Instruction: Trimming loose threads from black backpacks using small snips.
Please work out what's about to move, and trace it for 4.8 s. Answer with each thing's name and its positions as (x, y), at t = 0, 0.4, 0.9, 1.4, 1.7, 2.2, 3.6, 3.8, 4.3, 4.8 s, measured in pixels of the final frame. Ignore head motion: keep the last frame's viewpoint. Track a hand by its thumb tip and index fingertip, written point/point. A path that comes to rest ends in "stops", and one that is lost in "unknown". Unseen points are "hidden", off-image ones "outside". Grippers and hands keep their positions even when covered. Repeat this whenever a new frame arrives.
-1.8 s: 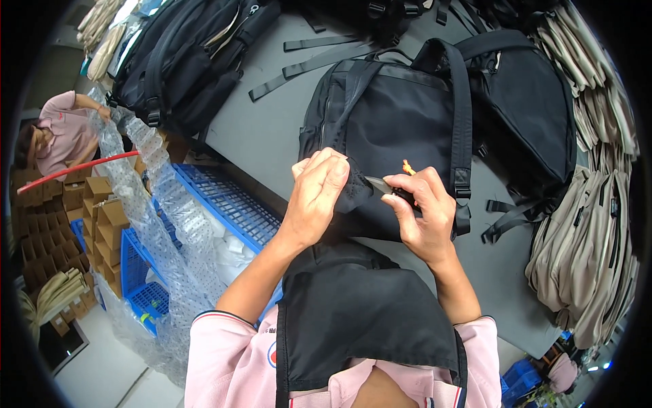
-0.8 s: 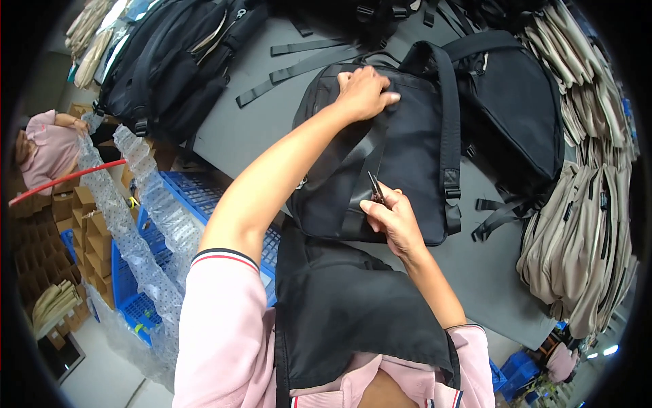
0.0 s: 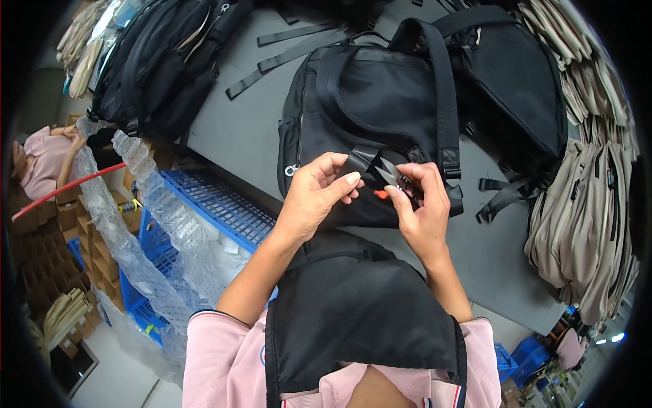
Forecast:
black backpack: (367, 128) (374, 129) (373, 126) (369, 128) (364, 128) (364, 130) (356, 135) (357, 135) (353, 139) (378, 138)
small thread snips with orange cord: (397, 181) (397, 183) (393, 183) (391, 174) (396, 185) (392, 196) (401, 212) (423, 182) (332, 183) (395, 170)
left hand: (357, 174)/(359, 166) (366, 183)/(368, 172) (366, 184)/(367, 170) (358, 191)/(363, 177) (356, 149)/(352, 164) (362, 159)/(358, 164) (370, 183)/(370, 183) (383, 221)/(393, 212) (295, 183)/(291, 179) (333, 180)/(338, 191)
right hand: (390, 186)/(402, 171) (392, 187)/(402, 175) (391, 189)/(398, 178) (364, 185)/(365, 179) (381, 191)/(394, 172) (389, 201)/(394, 186) (396, 216)/(397, 205) (414, 192)/(422, 174) (344, 183)/(329, 170) (391, 169)/(381, 161)

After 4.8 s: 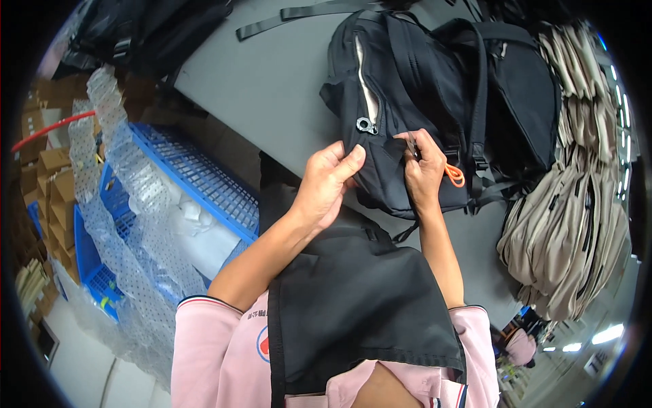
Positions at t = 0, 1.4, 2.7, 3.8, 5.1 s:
black backpack: (410, 114) (459, 162) (477, 162) (482, 161) (417, 119)
small thread snips with orange cord: (414, 149) (440, 270) (500, 246) (506, 235) (469, 168)
left hand: (360, 146)/(362, 159) (454, 215)/(471, 208) (463, 221)/(473, 219) (457, 200)/(469, 201) (473, 133)/(474, 120)
right hand: (409, 148)/(402, 138) (440, 256)/(462, 240) (492, 246)/(512, 236) (501, 238)/(514, 228) (461, 156)/(468, 153)

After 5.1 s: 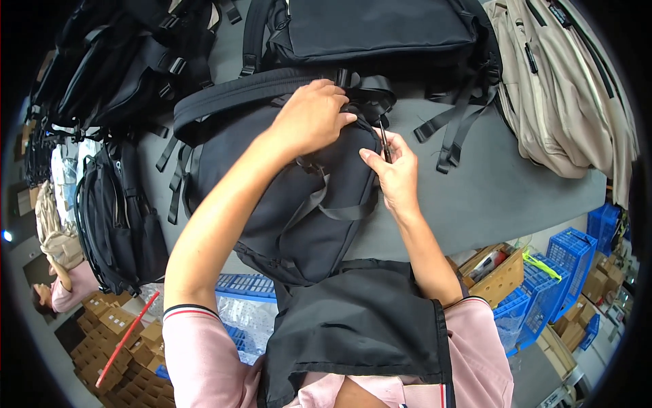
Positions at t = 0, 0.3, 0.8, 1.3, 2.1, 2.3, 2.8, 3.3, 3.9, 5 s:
black backpack: (285, 178) (282, 171) (276, 172) (269, 177) (269, 174) (268, 173) (269, 173) (269, 175) (276, 177) (283, 172)
small thread snips with orange cord: (385, 146) (385, 143) (386, 170) (379, 157) (369, 151) (365, 158) (360, 151) (386, 157) (392, 144) (373, 145)
left hand: (349, 117)/(342, 99) (351, 117)/(326, 118) (333, 127)/(322, 149) (334, 129)/(330, 141) (330, 132)/(328, 142) (331, 128)/(331, 138) (332, 130)/(330, 142) (329, 129)/(324, 144) (339, 118)/(320, 120) (341, 145)/(339, 138)
right hand: (362, 150)/(372, 132) (357, 156)/(361, 137) (363, 186)/(362, 155) (389, 168)/(375, 142) (372, 165)/(361, 140) (369, 168)/(357, 149) (357, 164)/(362, 149) (383, 169)/(389, 145) (372, 150)/(377, 134) (384, 155)/(376, 136)

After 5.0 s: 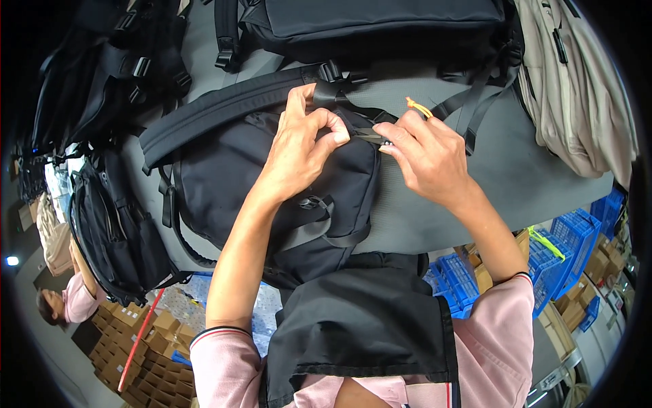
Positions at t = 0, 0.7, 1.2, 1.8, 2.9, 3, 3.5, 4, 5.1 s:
black backpack: (275, 175) (278, 173) (276, 175) (275, 174) (265, 184) (271, 189) (267, 200) (267, 202) (270, 211)
small thread snips with orange cord: (379, 139) (374, 137) (402, 155) (404, 154) (389, 126) (385, 123) (420, 153) (417, 169) (394, 219)
left hand: (342, 139)/(338, 131) (344, 143)/(341, 136) (341, 118)/(338, 76) (337, 114)/(325, 78) (314, 183)/(296, 96) (319, 195)/(299, 105) (324, 178)/(315, 122) (311, 173)/(315, 142) (356, 226)/(357, 204)
right hand: (392, 149)/(383, 129) (395, 150)/(378, 133) (396, 162)/(400, 143) (396, 159)/(399, 143) (372, 136)/(376, 111) (375, 132)/(380, 111) (397, 158)/(407, 157) (395, 176)/(406, 170) (394, 222)/(398, 212)

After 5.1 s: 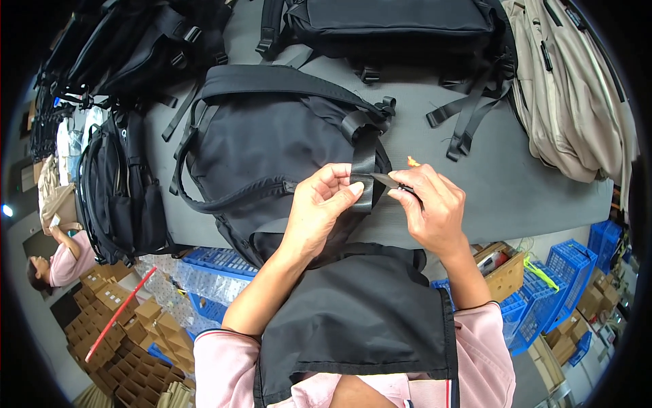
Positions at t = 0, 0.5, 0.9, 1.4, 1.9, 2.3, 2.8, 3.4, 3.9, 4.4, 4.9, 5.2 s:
black backpack: (283, 163) (278, 162) (277, 162) (278, 164) (277, 163) (275, 165) (278, 167) (279, 164) (287, 162) (275, 169) (252, 175) (259, 175)
small thread snips with orange cord: (393, 184) (386, 173) (382, 160) (378, 165) (383, 193) (381, 178) (371, 201) (373, 202) (413, 137) (401, 110) (334, 166) (329, 155)
left hand: (358, 185)/(360, 169) (347, 188)/(350, 171) (372, 221)/(360, 182) (354, 221)/(354, 179) (341, 203)/(333, 169) (314, 178)/(335, 187) (323, 184)/(335, 195) (325, 181)/(336, 194) (325, 190)/(332, 203) (283, 203)/(274, 179) (308, 212)/(315, 186) (295, 198)/(316, 179)
right hand: (392, 189)/(397, 175) (374, 182)/(380, 150) (366, 170)/(362, 149) (361, 171)/(360, 156) (376, 195)/(380, 179) (374, 183)/(380, 166) (368, 205)/(371, 190) (369, 203)/(374, 189) (401, 137)/(397, 136) (363, 123)/(374, 131) (310, 172)/(318, 184) (317, 170)/(325, 182)

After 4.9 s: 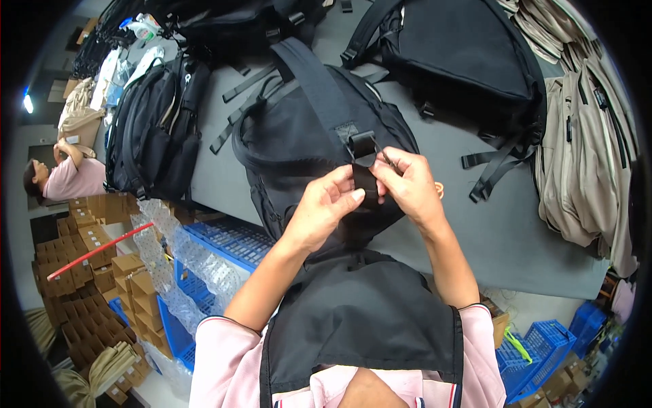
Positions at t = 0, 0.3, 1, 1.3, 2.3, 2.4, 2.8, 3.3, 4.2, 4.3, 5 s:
small thread snips with orange cord: (392, 165) (389, 156) (388, 233) (389, 183) (386, 184) (385, 183) (380, 201) (377, 194) (411, 190) (414, 180) (378, 168)
left hand: (365, 192)/(374, 174) (355, 178)/(372, 172) (324, 165)/(359, 172) (360, 192)/(364, 182) (362, 201)/(365, 189) (362, 200)/(364, 188) (362, 206)/(365, 191) (361, 205)/(366, 190) (350, 202)/(358, 194) (344, 200)/(354, 199) (365, 210)/(357, 201)
right hand: (372, 163)/(374, 176) (376, 164)/(379, 177) (380, 226)/(379, 215) (385, 191)/(392, 172) (385, 189)/(388, 172) (388, 189)/(389, 172) (383, 203)/(382, 189) (386, 193)/(385, 181) (393, 193)/(396, 185) (399, 187)/(394, 173) (385, 173)/(384, 165)

